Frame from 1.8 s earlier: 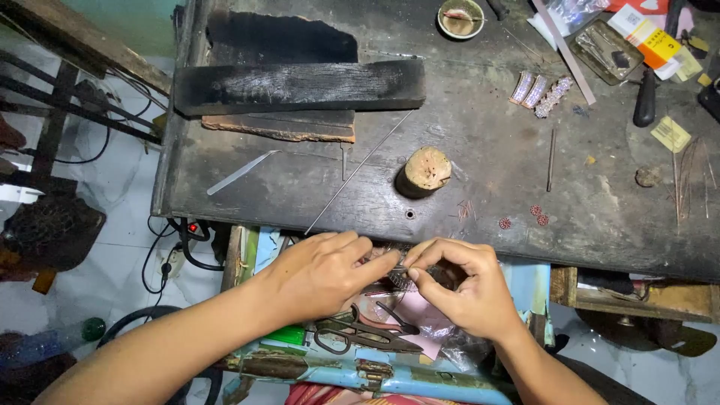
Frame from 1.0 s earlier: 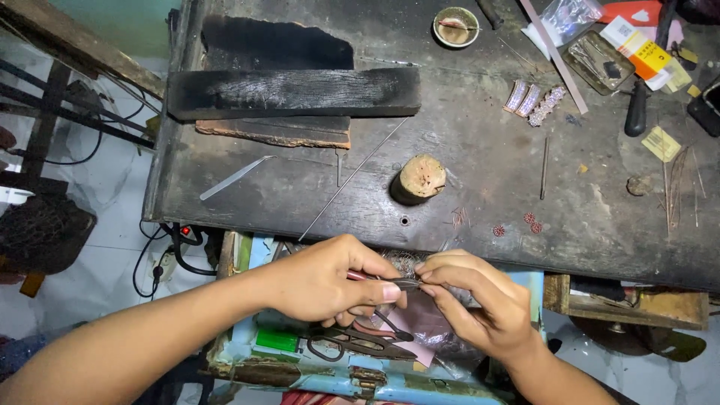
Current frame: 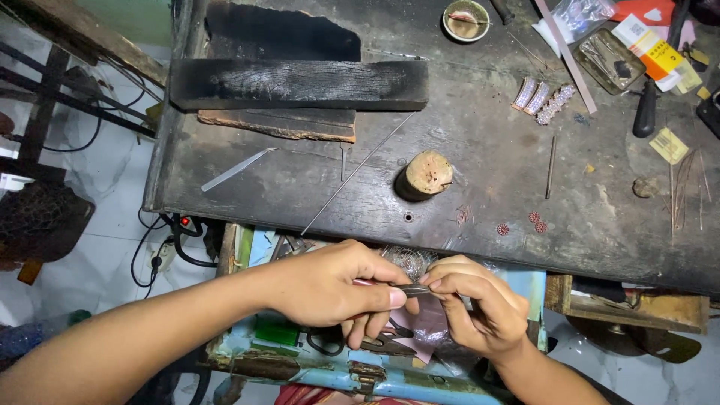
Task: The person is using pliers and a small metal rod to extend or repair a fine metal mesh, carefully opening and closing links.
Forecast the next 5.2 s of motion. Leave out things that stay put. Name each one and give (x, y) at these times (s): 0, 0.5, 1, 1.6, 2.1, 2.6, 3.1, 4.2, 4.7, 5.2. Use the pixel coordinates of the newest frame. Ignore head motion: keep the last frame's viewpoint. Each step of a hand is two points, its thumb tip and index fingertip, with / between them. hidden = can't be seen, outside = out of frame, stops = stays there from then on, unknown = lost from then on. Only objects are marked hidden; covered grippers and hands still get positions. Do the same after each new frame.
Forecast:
red-handled pliers: (396, 288) (392, 283) (393, 285) (393, 284) (403, 274) (400, 266) (394, 226) (397, 197) (402, 202) (411, 204)
short thin wire piece: (429, 289) (428, 282) (426, 284) (427, 282) (421, 263) (418, 256) (413, 220) hidden hidden hidden
left hand: (404, 298)/(415, 317) (406, 293)/(390, 314) (401, 296)/(406, 314) (406, 293)/(375, 308) (408, 282)/(391, 300) (402, 273)/(391, 294) (386, 234)/(395, 248) (389, 206)/(396, 221) (406, 207)/(418, 223) (417, 211)/(436, 219)
right hand: (438, 290)/(437, 287) (435, 283)/(436, 278) (437, 285)/(435, 279) (438, 284)/(434, 279) (430, 266)/(427, 259) (423, 257)/(424, 253) (424, 224)/(433, 219) (418, 191)/(447, 160) (434, 193)/(444, 166) (459, 220)/(448, 168)

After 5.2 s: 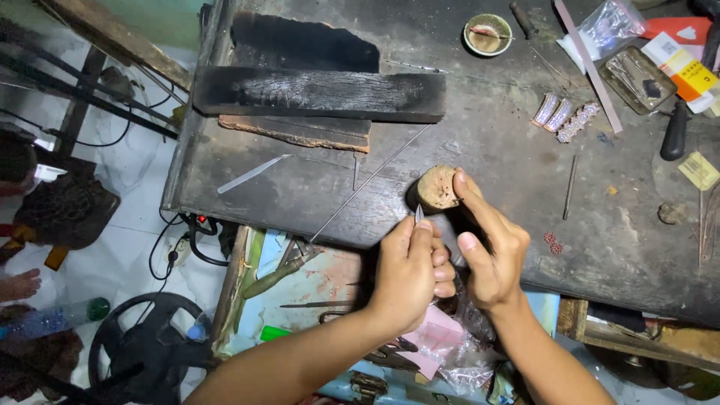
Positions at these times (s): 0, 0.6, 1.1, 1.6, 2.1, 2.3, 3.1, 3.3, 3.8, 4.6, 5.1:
red-handled pliers: (419, 217) (420, 215) (421, 210) (413, 254) (405, 286) (402, 287) (361, 251) (378, 280) (375, 280) (367, 270) (362, 265)
left hand: (424, 225)/(443, 234) (437, 213)/(456, 231) (431, 207)/(452, 224) (425, 259)/(429, 293) (413, 296)/(406, 321) (410, 297)/(406, 321) (360, 257)/(378, 269) (377, 280)/(394, 295) (377, 287)/(396, 301) (371, 280)/(390, 287) (365, 276)/(384, 279)
right hand: (465, 237)/(457, 184) (490, 241)/(477, 170) (487, 252)/(475, 176) (454, 248)/(469, 217) (415, 274)/(411, 267) (415, 270)/(410, 269) (421, 289)/(416, 275) (421, 290)/(414, 276) (475, 267)/(482, 255) (452, 257)/(469, 232) (454, 258)/(471, 233)

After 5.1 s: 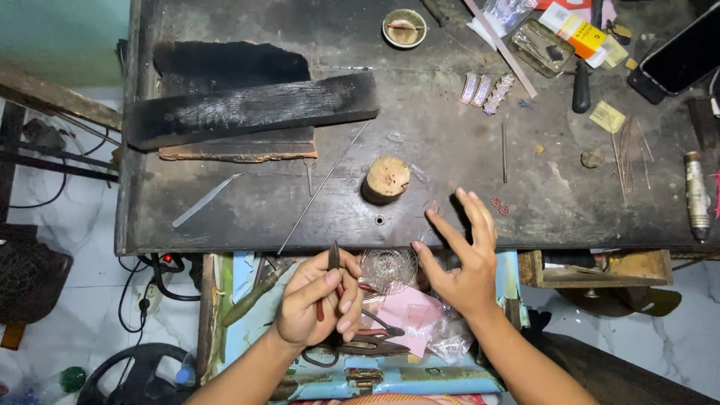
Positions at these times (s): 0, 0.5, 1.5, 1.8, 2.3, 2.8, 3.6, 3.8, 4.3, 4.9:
red-handled pliers: (334, 266) (330, 263) (327, 258) (327, 260) (328, 258) (334, 259) (338, 261) (337, 256) (340, 260) (373, 289)
short thin wire piece: hidden hidden hidden hidden hidden hidden (375, 254) (371, 251) (364, 271) (388, 267)
left hand: (339, 275)/(358, 274) (335, 273)/(354, 271) (334, 268)/(351, 265) (334, 271)/(352, 266) (337, 270)/(354, 265) (342, 269)/(359, 264) (371, 260)/(374, 254) (366, 255)/(368, 256) (352, 262)/(358, 265) (394, 307)/(377, 233)
right hand: (419, 240)/(428, 213) (420, 241)/(434, 212) (419, 242)/(424, 222) (421, 243)/(425, 223) (424, 247)/(425, 229) (432, 251)/(427, 245) (388, 252)/(384, 250) (381, 254)/(379, 253) (370, 266)/(370, 264) (395, 266)/(395, 272)

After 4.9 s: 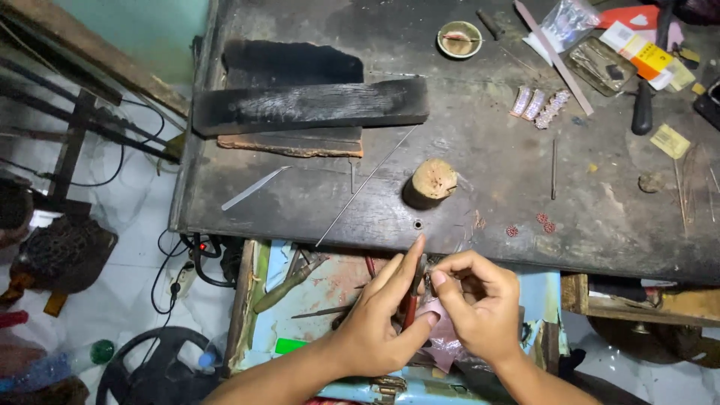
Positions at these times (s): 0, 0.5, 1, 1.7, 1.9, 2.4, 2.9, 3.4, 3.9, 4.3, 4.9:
short thin wire piece: (429, 272) (429, 271) (425, 272) (417, 293) (417, 295) (416, 297) (417, 296) (419, 291) (438, 298) (443, 295) (435, 290)
left hand: (433, 314)/(422, 236) (432, 310)/(426, 236) (435, 312)/(422, 237) (393, 292)/(408, 273) (390, 294)/(406, 276) (373, 293)/(405, 274) (371, 291)/(406, 271) (397, 294)/(414, 288) (414, 305)/(433, 309) (414, 304)/(432, 319) (410, 298)/(423, 311)
right hand: (436, 272)/(435, 279) (436, 272)/(434, 279) (432, 273)/(431, 277) (430, 285)/(435, 295) (428, 288)/(431, 298) (425, 288)/(426, 296) (426, 286)/(427, 291) (430, 287)/(428, 287) (449, 300)/(445, 294) (453, 294)/(449, 291) (444, 290)/(441, 286)

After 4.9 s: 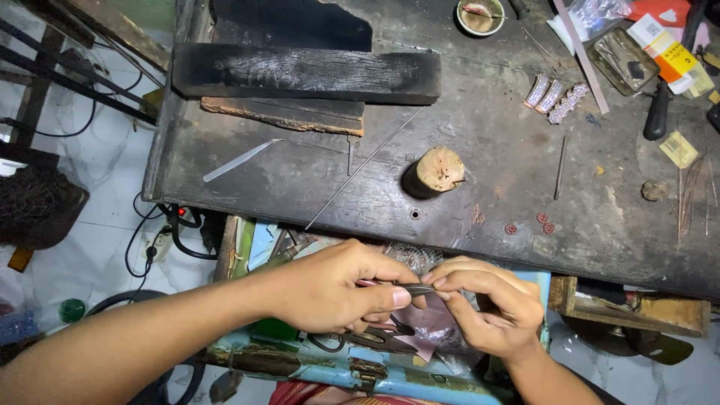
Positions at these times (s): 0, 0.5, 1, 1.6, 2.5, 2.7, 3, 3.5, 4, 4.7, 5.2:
red-handled pliers: (401, 289) (408, 285) (405, 286) (405, 284) (408, 279) (410, 274) (405, 254) (393, 203) (394, 201) (401, 191) (401, 191)
short thin wire piece: (434, 289) (437, 278) (433, 279) (433, 276) (433, 273) (432, 266) (425, 247) hidden hidden hidden hidden
left hand: (408, 296)/(419, 310) (411, 292)/(436, 292) (412, 296)/(437, 294) (412, 292)/(429, 300) (413, 288)/(425, 302) (413, 281)/(427, 292) (410, 264)/(420, 274) (389, 208)/(403, 217) (396, 206)/(399, 223) (404, 196)/(401, 215) (404, 196)/(400, 216)
right hand: (444, 290)/(441, 286) (445, 278)/(443, 275) (444, 280)/(439, 274) (441, 275)/(439, 270) (438, 273)/(438, 269) (437, 265)/(436, 265) (429, 249)/(431, 245) (454, 211)/(462, 211) (412, 244)/(413, 234) (422, 244)/(415, 235) (458, 215)/(453, 213)

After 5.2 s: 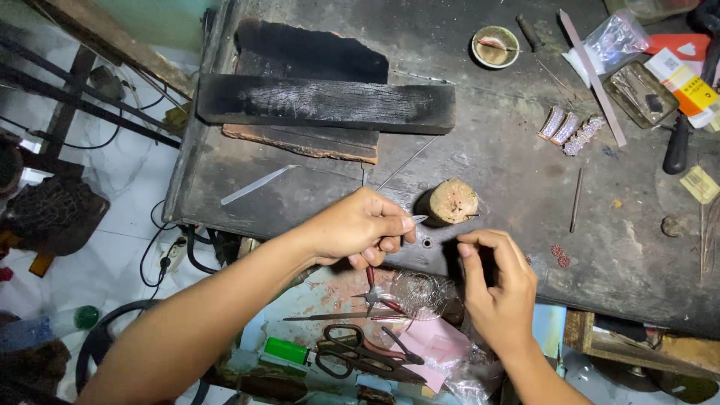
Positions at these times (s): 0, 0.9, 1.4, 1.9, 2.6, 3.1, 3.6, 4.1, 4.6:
red-handled pliers: (412, 219) (429, 231) (435, 230) (434, 229) (429, 309) (423, 317) (437, 322) (425, 309) (416, 314)
short thin wire piece: hidden hidden hidden hidden (442, 289) (444, 286) (451, 303) (438, 287) (433, 290)
left hand: (414, 224)/(410, 244) (435, 235)/(449, 249) (448, 231)/(464, 243) (450, 227)/(464, 242) (440, 317)/(445, 338) (433, 325)/(441, 340) (448, 333)/(457, 345) (433, 315)/(442, 331) (423, 325)/(434, 336)
right hand: (468, 245)/(463, 243) (487, 255)/(491, 244) (511, 261)/(515, 253) (516, 255)/(518, 253) (461, 291)/(459, 289) (468, 288)/(468, 284) (464, 300)/(461, 303) (447, 294)/(444, 288) (445, 293)/(439, 292)

